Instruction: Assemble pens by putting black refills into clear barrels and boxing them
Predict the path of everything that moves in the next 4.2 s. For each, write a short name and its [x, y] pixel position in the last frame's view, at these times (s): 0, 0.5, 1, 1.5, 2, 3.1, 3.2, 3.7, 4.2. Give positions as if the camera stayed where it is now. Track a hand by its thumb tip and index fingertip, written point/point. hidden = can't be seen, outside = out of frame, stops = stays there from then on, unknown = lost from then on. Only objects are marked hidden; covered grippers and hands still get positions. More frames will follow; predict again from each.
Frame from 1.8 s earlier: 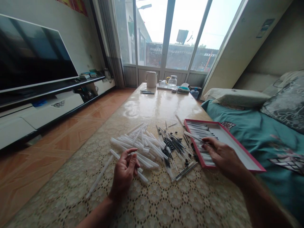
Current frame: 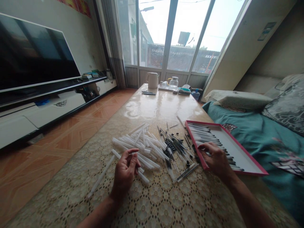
clear pen barrel: hidden hidden [150, 160] [141, 160] [136, 156] [135, 156] [135, 156] [147, 164] [140, 156]
black pen refill: hidden hidden hidden hidden [172, 144] [157, 161] [157, 162] [151, 165] hidden
left hand: [138, 154]/[139, 151] [134, 152]/[135, 151] [150, 164]/[151, 156] [145, 158]/[146, 158] [136, 155]/[136, 155] [136, 153]/[136, 154] [136, 153]/[136, 154] [148, 160]/[149, 161] [139, 156]/[140, 154]
right hand: [201, 150]/[198, 150] [160, 156]/[162, 154] [163, 164]/[160, 165] [180, 152]/[180, 152] [179, 151]/[177, 152] [168, 165]/[165, 166] [168, 165]/[166, 167] [167, 165]/[163, 162] [179, 154]/[174, 153]

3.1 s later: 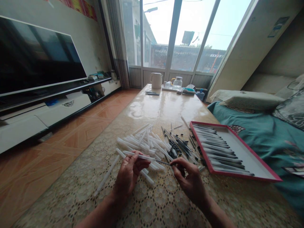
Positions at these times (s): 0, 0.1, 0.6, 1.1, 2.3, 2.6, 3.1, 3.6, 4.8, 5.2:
clear pen barrel: [140, 156] [140, 156] [152, 164] [145, 156] [149, 160] stops
black pen refill: [161, 162] [162, 163] [156, 166] hidden hidden hidden hidden hidden hidden hidden
left hand: [141, 153]/[141, 154] [141, 153]/[141, 154] [153, 161]/[154, 162] [143, 156]/[145, 154] [151, 160]/[152, 158] stops
right hand: [174, 167]/[170, 167] [173, 166]/[171, 168] [173, 167]/[168, 163] [184, 156]/[179, 154] [167, 163]/[168, 163] [167, 163]/[167, 164] [169, 164]/[169, 172] [170, 165]/[169, 174] [168, 167]/[167, 169] [169, 167]/[167, 170]

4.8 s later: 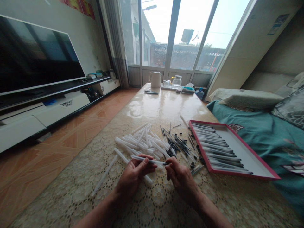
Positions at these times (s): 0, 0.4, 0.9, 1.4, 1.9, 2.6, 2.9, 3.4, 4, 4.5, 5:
clear pen barrel: [148, 161] [148, 161] [153, 167] [174, 161] [177, 158] [161, 164] [158, 165] [159, 167] [176, 152] [211, 131] [204, 127]
translucent pen cap: hidden hidden hidden hidden hidden [146, 158] [146, 159] [149, 163] [166, 144] hidden hidden
left hand: [150, 160]/[151, 159] [150, 160]/[151, 159] [158, 168]/[159, 166] [153, 169]/[159, 167] [151, 151]/[155, 152] [148, 155]/[146, 156] [150, 157]/[148, 159] [153, 162]/[153, 163] [146, 153]/[145, 148] [143, 151]/[142, 148] [141, 150]/[140, 147]
right hand: [167, 166]/[165, 168] [167, 166]/[165, 169] [162, 171]/[159, 166] [173, 161]/[170, 160] [175, 160]/[172, 158] [171, 172]/[167, 171] [166, 170]/[164, 172] [167, 172]/[166, 177] [180, 156]/[175, 157] [217, 136]/[214, 134] [208, 129]/[205, 129]

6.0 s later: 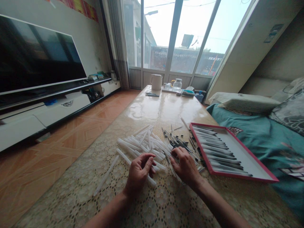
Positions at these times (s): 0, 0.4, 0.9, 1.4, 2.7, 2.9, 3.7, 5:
clear pen barrel: [161, 153] [147, 157] [140, 157] [137, 152] [146, 154] [146, 156] [147, 156] [150, 158]
black pen refill: hidden hidden [172, 131] [163, 155] hidden hidden hidden hidden
left hand: [155, 158]/[155, 157] [155, 158]/[156, 159] [149, 153]/[148, 156] [141, 149]/[139, 152] [144, 155]/[144, 152] [148, 155]/[146, 154] [150, 155]/[147, 154] [154, 157]/[154, 157]
right hand: [171, 157]/[172, 158] [169, 150]/[168, 151] [174, 137]/[174, 139] [176, 162]/[172, 162] [184, 155]/[179, 153] [182, 156]/[179, 153] [179, 154]/[174, 150] [166, 162]/[167, 163]

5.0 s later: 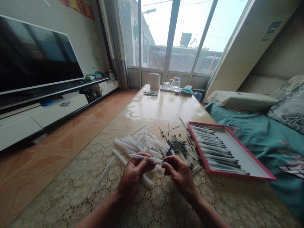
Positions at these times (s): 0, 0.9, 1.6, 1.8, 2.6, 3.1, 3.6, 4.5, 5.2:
clear pen barrel: [146, 158] [147, 159] [147, 159] [147, 159] [148, 159] [148, 160] [168, 159] [169, 157] [157, 164]
translucent pen cap: hidden hidden hidden hidden hidden hidden hidden [146, 151] [144, 159]
left hand: [150, 158]/[150, 157] [151, 159]/[150, 158] [151, 159]/[150, 158] [151, 159]/[150, 158] [151, 159]/[151, 159] [151, 159]/[151, 159] [155, 166]/[156, 160] [153, 152]/[153, 152] [147, 157]/[146, 160]
right hand: [163, 163]/[163, 163] [166, 163]/[166, 175] [166, 163]/[165, 173] [165, 164]/[164, 165] [166, 165]/[164, 169] [165, 166]/[165, 174] [170, 162]/[166, 162] [173, 163]/[169, 159] [168, 171]/[164, 170]

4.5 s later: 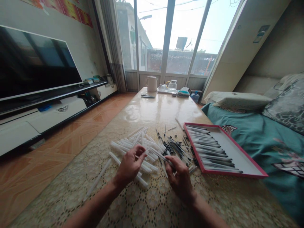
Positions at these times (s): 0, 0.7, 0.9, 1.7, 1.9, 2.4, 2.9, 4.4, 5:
clear pen barrel: [164, 158] [152, 165] [151, 167] [151, 168] [148, 164] [144, 161] [142, 161] [202, 130] hidden
translucent pen cap: [142, 153] [139, 161] [140, 162] [144, 164] [140, 158] [132, 156] [130, 156] hidden hidden
left hand: [148, 153]/[148, 153] [142, 159]/[141, 161] [143, 159]/[141, 161] [143, 161]/[143, 164] [148, 163]/[148, 159] [144, 160]/[144, 159] [142, 159]/[142, 159] [142, 158]/[142, 159] [138, 156]/[138, 157]
right hand: [168, 164]/[164, 160] [163, 172]/[159, 171] [159, 172]/[157, 173] [157, 173]/[159, 182] [154, 170]/[155, 179] [175, 156]/[170, 152] [174, 156]/[172, 156] [208, 132]/[206, 130] [178, 145]/[177, 146]

